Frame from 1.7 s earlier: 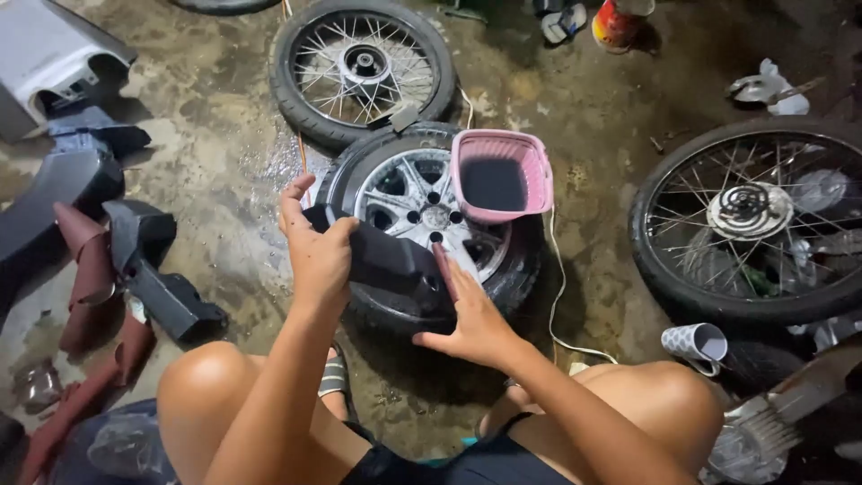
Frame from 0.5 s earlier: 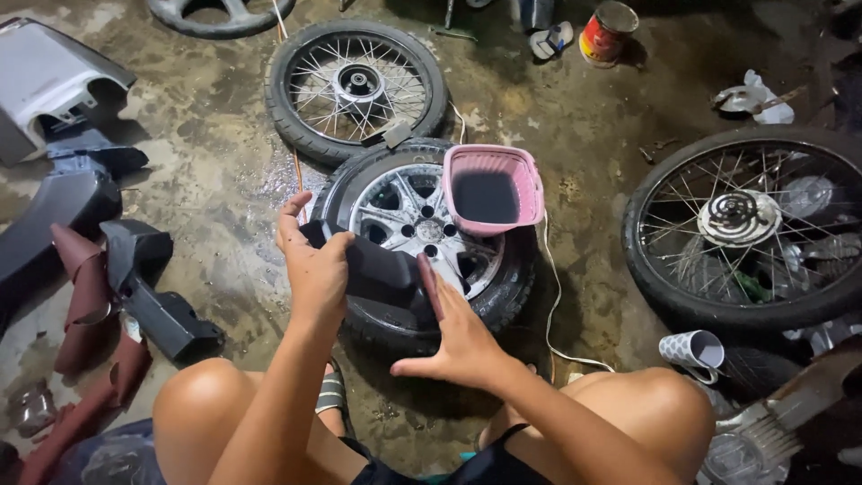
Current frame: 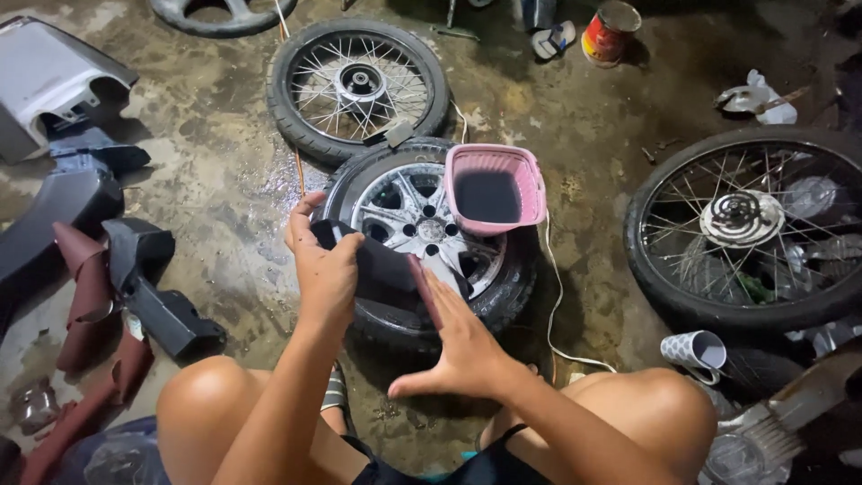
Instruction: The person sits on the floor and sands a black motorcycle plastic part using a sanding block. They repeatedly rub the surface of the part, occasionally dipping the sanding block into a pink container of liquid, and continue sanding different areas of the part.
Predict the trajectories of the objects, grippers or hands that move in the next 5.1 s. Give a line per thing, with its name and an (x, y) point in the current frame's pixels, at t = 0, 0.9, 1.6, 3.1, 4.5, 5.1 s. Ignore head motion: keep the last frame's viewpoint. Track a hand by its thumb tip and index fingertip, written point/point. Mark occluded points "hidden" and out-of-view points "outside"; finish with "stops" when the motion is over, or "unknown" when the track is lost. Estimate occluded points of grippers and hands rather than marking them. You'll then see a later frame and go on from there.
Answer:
left hand: (359, 239)/(323, 196) (356, 240)/(329, 196) (360, 237)/(321, 197) (368, 235)/(326, 190) (354, 234)/(298, 200) (359, 233)/(302, 199)
right hand: (388, 406)/(413, 260) (392, 406)/(419, 262) (386, 380)/(425, 257) (381, 399)/(417, 271) (404, 336)/(433, 274) (382, 349)/(420, 280)

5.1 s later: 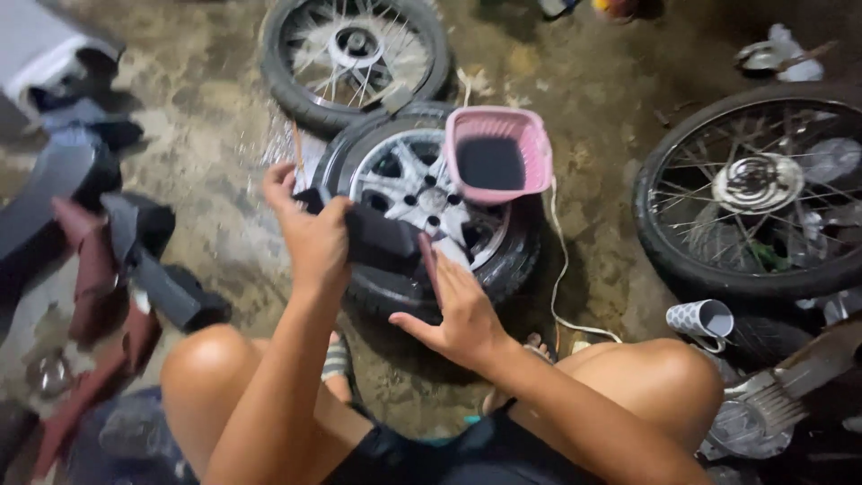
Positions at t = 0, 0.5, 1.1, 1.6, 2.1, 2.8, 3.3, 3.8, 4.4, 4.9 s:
black plastic motorcycle part: (377, 238) (377, 251) (368, 239) (343, 223) (348, 229) (299, 219) (318, 235) (324, 258) (337, 213) (357, 209)
maroon folded sandpaper block: (432, 267) (496, 237) (487, 245) (523, 204) (515, 161) (497, 157) (501, 168) (474, 144) (374, 199) (392, 190)
left hand: (358, 199)/(296, 164) (360, 214)/(320, 159) (342, 201)/(303, 162) (319, 192)/(259, 152) (323, 202)/(263, 168) (244, 200)/(177, 193) (283, 229)/(222, 221) (296, 253)/(232, 259) (322, 192)/(262, 163) (344, 206)/(287, 174)
right hand: (383, 317)/(421, 247) (540, 203)/(492, 211) (506, 210)/(479, 214) (519, 191)/(528, 188) (489, 157)/(497, 155) (485, 164)/(488, 157) (496, 172)/(498, 169) (467, 151)/(467, 139) (359, 285)/(369, 183) (374, 269)/(392, 177)

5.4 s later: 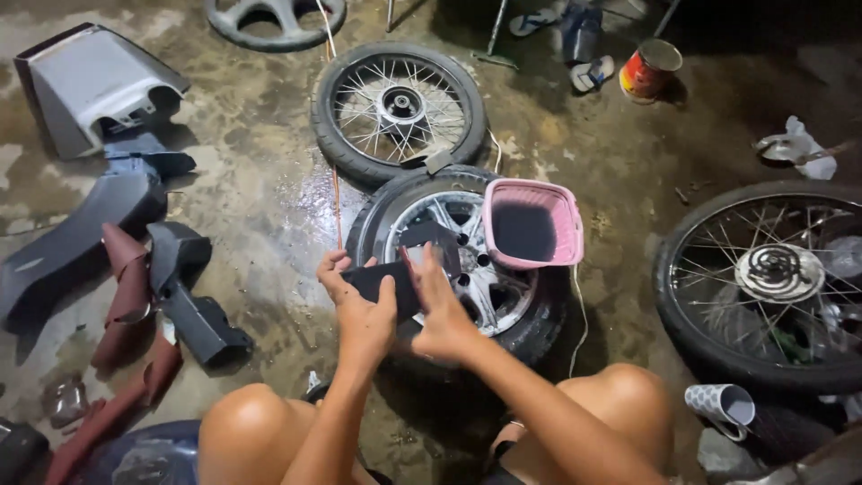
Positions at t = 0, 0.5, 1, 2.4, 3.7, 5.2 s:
black plastic motorcycle part: (400, 280) (396, 283) (387, 284) (378, 285) (383, 283) (386, 281)
maroon folded sandpaper block: (412, 275) (414, 269) (409, 254) (455, 248) (452, 251) (413, 269)
left hand: (388, 279)/(343, 255) (380, 281)/(347, 258) (369, 278)/(332, 258) (356, 273)/(310, 258) (360, 269)/(315, 254) (373, 270)/(324, 252)
right hand: (408, 339)/(417, 253) (390, 377)/(415, 248) (409, 280)/(409, 245) (465, 229)/(452, 225) (485, 217)/(439, 225) (386, 324)/(404, 254)

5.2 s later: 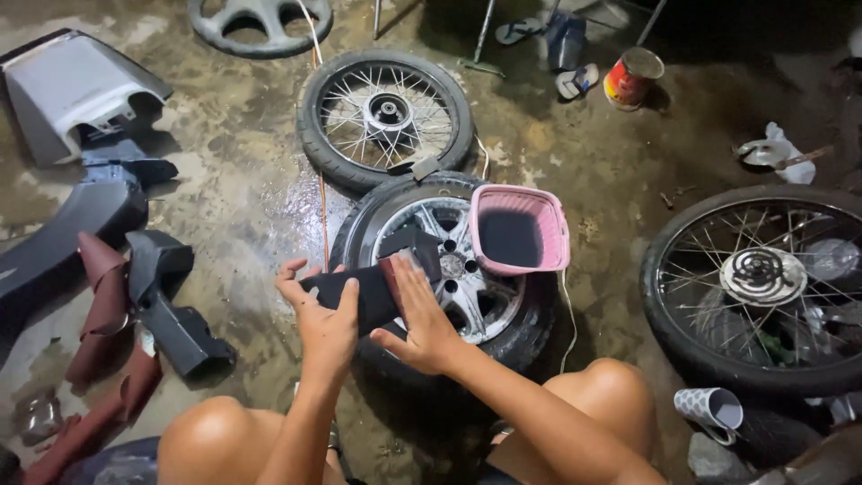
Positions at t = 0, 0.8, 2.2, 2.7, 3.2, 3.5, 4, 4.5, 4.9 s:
black plastic motorcycle part: (368, 294) (367, 295) (360, 296) (351, 294) (332, 300) (343, 302) (357, 302) (378, 292) (377, 294)
maroon folded sandpaper block: (397, 280) (397, 286) (490, 222) (513, 247) (485, 235) (418, 276) (393, 282) (404, 280) (412, 280)
left hand: (354, 282)/(304, 265) (349, 283)/(302, 269) (335, 287)/(289, 273) (327, 281)/(274, 262) (294, 290)/(248, 275) (310, 291)/(264, 277) (341, 293)/(293, 282) (356, 281)/(317, 266) (354, 283)/(314, 265)
right hand: (369, 337)/(388, 265) (381, 306)/(390, 265) (471, 220)/(474, 231) (505, 228)/(501, 237) (491, 212)/(479, 214) (385, 322)/(397, 265) (379, 370)/(387, 269) (378, 354)/(400, 262) (392, 344)/(404, 259)

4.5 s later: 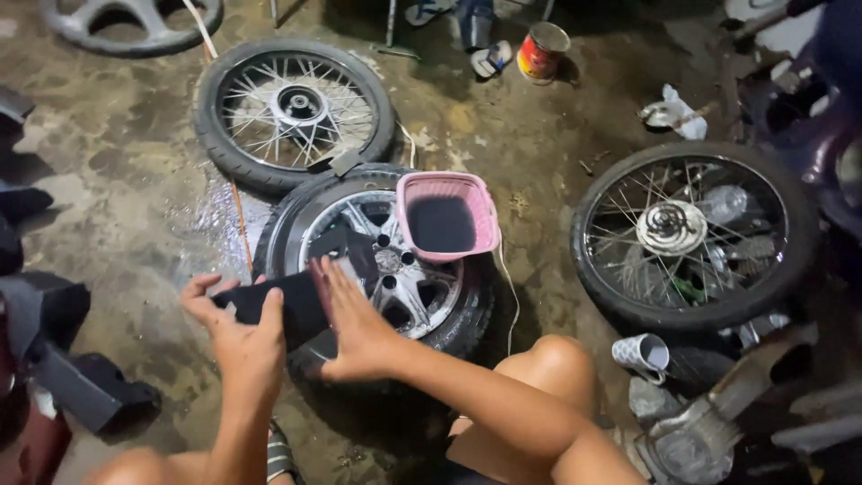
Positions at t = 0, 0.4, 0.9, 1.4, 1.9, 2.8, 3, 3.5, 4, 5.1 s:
black plastic motorcycle part: (296, 302) (299, 303) (273, 309) (265, 307) (265, 307) (270, 311) (271, 308) (268, 309) (270, 305) (289, 276)
maroon folded sandpaper block: (330, 283) (340, 281) (345, 271) (374, 247) (362, 252) (306, 297) (307, 293) (309, 293) (312, 292) (331, 275)
left hand: (269, 294)/(219, 285) (271, 296)/(219, 284) (245, 298)/(187, 291) (227, 297)/(165, 294) (229, 296)/(166, 294) (250, 295)/(188, 286) (255, 292)/(191, 284) (245, 293)/(182, 284) (251, 292)/(189, 284) (285, 259)/(218, 243)
right hand: (312, 365)/(322, 264) (328, 350)/(328, 260) (303, 333)/(326, 267) (361, 240)/(365, 242) (351, 256)/(352, 252) (298, 336)/(287, 288) (293, 341)/(288, 288) (299, 354)/(296, 291) (312, 351)/(299, 289) (326, 336)/(321, 266)

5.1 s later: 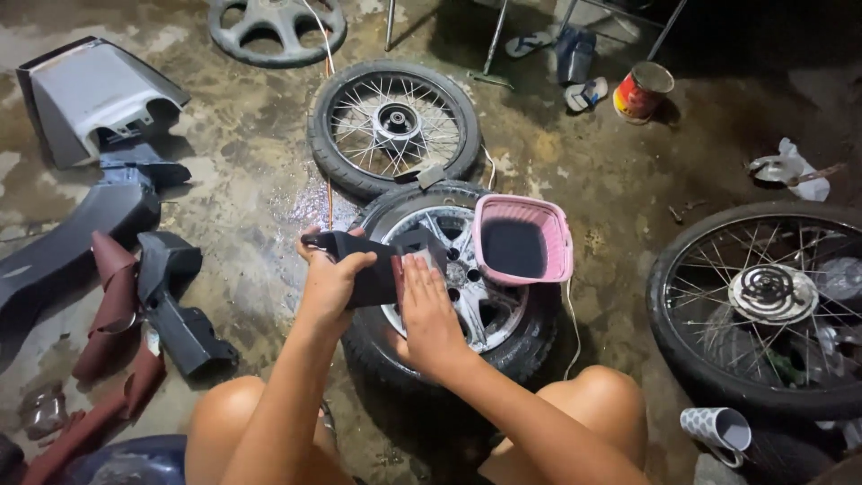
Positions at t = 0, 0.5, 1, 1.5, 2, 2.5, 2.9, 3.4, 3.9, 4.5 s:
black plastic motorcycle part: (376, 269) (379, 273) (381, 278) (384, 282) (382, 275) (382, 278) (386, 286) (365, 273) (355, 270) (377, 276)
maroon folded sandpaper block: (409, 276) (411, 263) (414, 261) (415, 262) (419, 281) (417, 282) (418, 269) (451, 257) (440, 261) (420, 279)
left hand: (376, 254)/(323, 230) (383, 264)/(331, 235) (385, 267)/(333, 238) (386, 272)/(334, 239) (387, 269)/(333, 237) (392, 269)/(339, 241) (398, 276)/(345, 248) (359, 256)/(309, 239) (355, 249)/(316, 244) (384, 264)/(332, 242)
right hand: (394, 332)/(403, 266) (399, 332)/(407, 253) (416, 327)/(410, 254) (413, 329)/(410, 259) (411, 363)/(410, 276) (403, 364)/(413, 271) (408, 346)/(413, 262) (434, 249)/(433, 250) (418, 271)/(428, 270) (410, 344)/(410, 270)

